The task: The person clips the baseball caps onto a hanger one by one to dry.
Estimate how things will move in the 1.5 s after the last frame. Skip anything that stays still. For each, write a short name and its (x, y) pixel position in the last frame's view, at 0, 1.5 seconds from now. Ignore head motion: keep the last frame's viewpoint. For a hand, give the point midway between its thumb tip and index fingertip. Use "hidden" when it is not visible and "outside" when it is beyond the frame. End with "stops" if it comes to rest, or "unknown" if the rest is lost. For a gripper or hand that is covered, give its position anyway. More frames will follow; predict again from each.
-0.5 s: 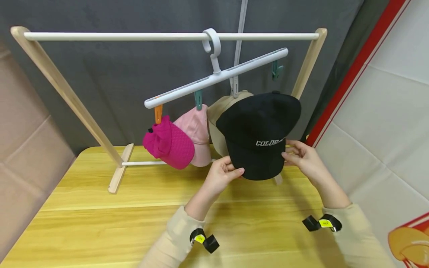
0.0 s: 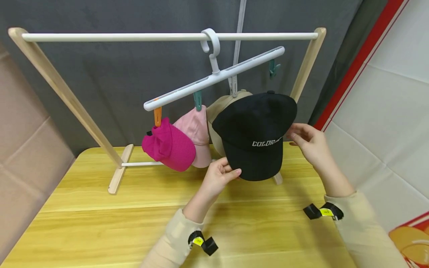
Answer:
left hand: (242, 169) (234, 174)
right hand: (292, 129) (288, 68)

